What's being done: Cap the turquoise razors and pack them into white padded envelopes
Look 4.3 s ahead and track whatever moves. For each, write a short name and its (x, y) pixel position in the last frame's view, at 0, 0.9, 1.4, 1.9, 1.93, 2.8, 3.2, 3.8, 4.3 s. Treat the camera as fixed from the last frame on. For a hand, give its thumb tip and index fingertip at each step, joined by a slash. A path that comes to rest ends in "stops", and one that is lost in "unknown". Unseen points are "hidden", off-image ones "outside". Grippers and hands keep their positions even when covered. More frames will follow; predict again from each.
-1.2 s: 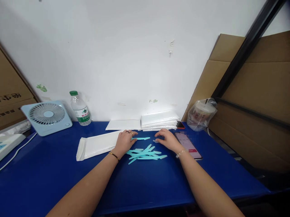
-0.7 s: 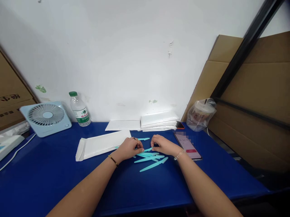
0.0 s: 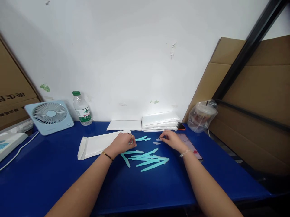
turquoise razor: (134, 152) (140, 144) hidden hidden hidden hidden hidden hidden hidden
turquoise razor: (147, 153) (147, 153) (148, 151) (141, 142) (141, 142) hidden hidden hidden hidden
turquoise razor: hidden hidden hidden (144, 156) (144, 156) (142, 141) hidden hidden hidden
turquoise razor: hidden hidden hidden hidden hidden (149, 164) (149, 166) (144, 142) hidden
left hand: (136, 146)/(134, 145) (140, 139)/(139, 139) (147, 151)/(145, 152) (139, 140)/(140, 138) (139, 141)/(140, 138) (141, 141)/(141, 139) (149, 152)/(147, 152) (143, 142)/(141, 145) (142, 145)/(142, 145)
right hand: (161, 139)/(161, 139) (158, 139)/(158, 139) (155, 151)/(156, 150) (159, 147)/(159, 147) (158, 149)/(159, 149) (161, 145)/(161, 145) (164, 163)/(165, 159) (161, 146)/(164, 146) (166, 162)/(164, 157)

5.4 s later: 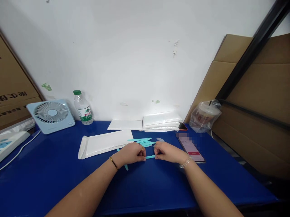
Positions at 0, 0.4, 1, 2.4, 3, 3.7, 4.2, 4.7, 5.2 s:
turquoise razor: (148, 157) (143, 140) hidden hidden hidden hidden (145, 142) (146, 153) (144, 157)
turquoise razor: (126, 165) (126, 165) (142, 153) (144, 143) (148, 157) (144, 161) stops
clear razor cap: hidden hidden hidden (155, 141) (154, 157) (156, 162) stops
clear razor cap: hidden hidden hidden hidden hidden (158, 140) (156, 138) (154, 153) (154, 155)
left hand: (146, 159)/(144, 158) (138, 141)/(140, 141) (136, 154)/(137, 154) (141, 144)/(141, 145) (146, 155)/(145, 155) (142, 143)/(142, 143) (141, 141)/(140, 142) (145, 153)/(143, 153) (139, 145)/(138, 147)
right hand: (156, 158)/(157, 157) (164, 142)/(164, 142) (149, 155)/(147, 152) (157, 142)/(156, 142) (156, 154)/(154, 154) (161, 141)/(159, 142) (159, 136)/(159, 138) (160, 142)/(160, 144) (163, 146)/(162, 147)

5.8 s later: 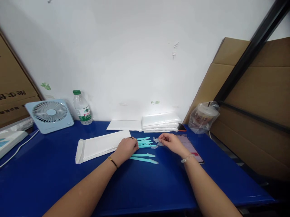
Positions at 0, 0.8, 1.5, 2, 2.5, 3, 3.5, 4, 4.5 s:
turquoise razor: hidden hidden (142, 148) (143, 150) (141, 154) (141, 154) (141, 154) (141, 154) hidden
turquoise razor: (141, 146) (144, 153) (142, 156) (142, 156) (142, 156) (142, 156) (142, 156) (142, 156) hidden
left hand: (138, 147)/(136, 148) (138, 153)/(136, 154) (137, 147)/(135, 151) (139, 149)/(137, 153) (137, 143)/(137, 144) (138, 144)/(136, 148) (139, 147)/(137, 149) (140, 149)/(138, 151) (142, 151)/(140, 150)
right hand: (159, 140)/(159, 141) (156, 150)/(156, 151) (158, 149)/(158, 149) (152, 150)/(152, 152) (163, 145)/(162, 144) (160, 146)/(159, 146) stops

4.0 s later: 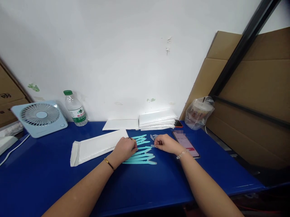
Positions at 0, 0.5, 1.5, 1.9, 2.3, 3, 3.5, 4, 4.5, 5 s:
turquoise razor: hidden hidden hidden hidden (137, 141) (140, 143) (141, 145) (140, 144) (140, 149) (140, 149)
turquoise razor: (142, 148) (142, 151) (139, 153) (139, 153) (139, 153) (139, 153) (139, 153) (139, 153) hidden hidden
clear razor cap: hidden hidden hidden hidden hidden hidden hidden hidden (156, 137) (150, 140)
clear razor cap: hidden hidden hidden hidden (150, 137) (149, 143) (145, 145) (148, 143) hidden hidden
left hand: (137, 148)/(135, 150) (139, 149)/(137, 149) (135, 146)/(133, 148) (137, 149)/(135, 151) (135, 143)/(134, 144) (135, 143)/(132, 148) (136, 143)/(134, 148) (134, 143)/(133, 148) (133, 142)/(133, 140) (134, 143)/(133, 142)
right hand: (156, 146)/(155, 147) (157, 144)/(155, 145) (154, 144)/(152, 145) (151, 147)/(151, 149) (153, 137)/(152, 139) (152, 142)/(152, 143) (148, 145)/(149, 146) (150, 143)/(150, 144) (160, 136)/(159, 137) (153, 140)/(153, 142)

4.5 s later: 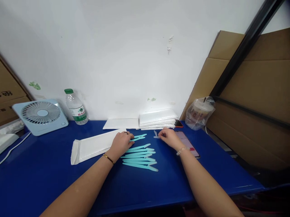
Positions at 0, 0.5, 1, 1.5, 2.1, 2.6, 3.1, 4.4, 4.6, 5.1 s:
bunch of turquoise razors: hidden hidden hidden hidden hidden hidden hidden (148, 146) (148, 146) (161, 139)
turquoise razor: (137, 139) (138, 140) (139, 142) (142, 146) (140, 146) (140, 146) (140, 146) hidden hidden hidden
clear razor cap: (155, 133) (155, 133) (155, 133) (153, 135) (151, 137) (150, 138) (147, 140) hidden hidden hidden
clear razor cap: (156, 137) (151, 140) (150, 140) hidden hidden hidden hidden hidden hidden hidden
left hand: (134, 141)/(134, 140) (134, 142)/(134, 141) (135, 142)/(134, 143) (138, 142)/(138, 142) (137, 138)/(136, 141) (137, 138)/(136, 141) (138, 139)/(137, 141) (143, 151)/(142, 146) (145, 149)/(144, 147) (131, 145)/(129, 134)
right hand: (161, 136)/(159, 137) (153, 140)/(153, 141) (152, 140)/(152, 141) (155, 136)/(153, 136) (154, 137)/(151, 138) (153, 137)/(150, 139) (149, 140)/(147, 141) (149, 149)/(147, 139) (155, 136)/(151, 125) (158, 129)/(157, 134)

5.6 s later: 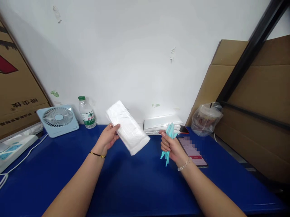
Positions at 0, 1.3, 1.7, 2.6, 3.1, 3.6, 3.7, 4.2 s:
white padded envelope: (128, 128) (140, 143) (141, 142) (138, 146) (139, 143) (136, 144) (133, 144) (143, 139)
bunch of turquoise razors: (168, 143) (187, 129) (179, 127) (185, 130) (162, 123) hidden hidden hidden
left hand: (122, 126)/(121, 125) (142, 149)/(146, 137) (143, 149)/(146, 133) (145, 150)/(146, 134) (145, 147)/(143, 134) (141, 142)/(140, 130) (137, 143)/(143, 133) (130, 133)/(140, 131)
right hand: (162, 134)/(160, 135) (186, 118)/(183, 123) (178, 117)/(174, 125) (169, 124)/(161, 132) (152, 118)/(151, 124) (146, 115)/(141, 108) (149, 123)/(148, 107) (152, 118)/(159, 123)

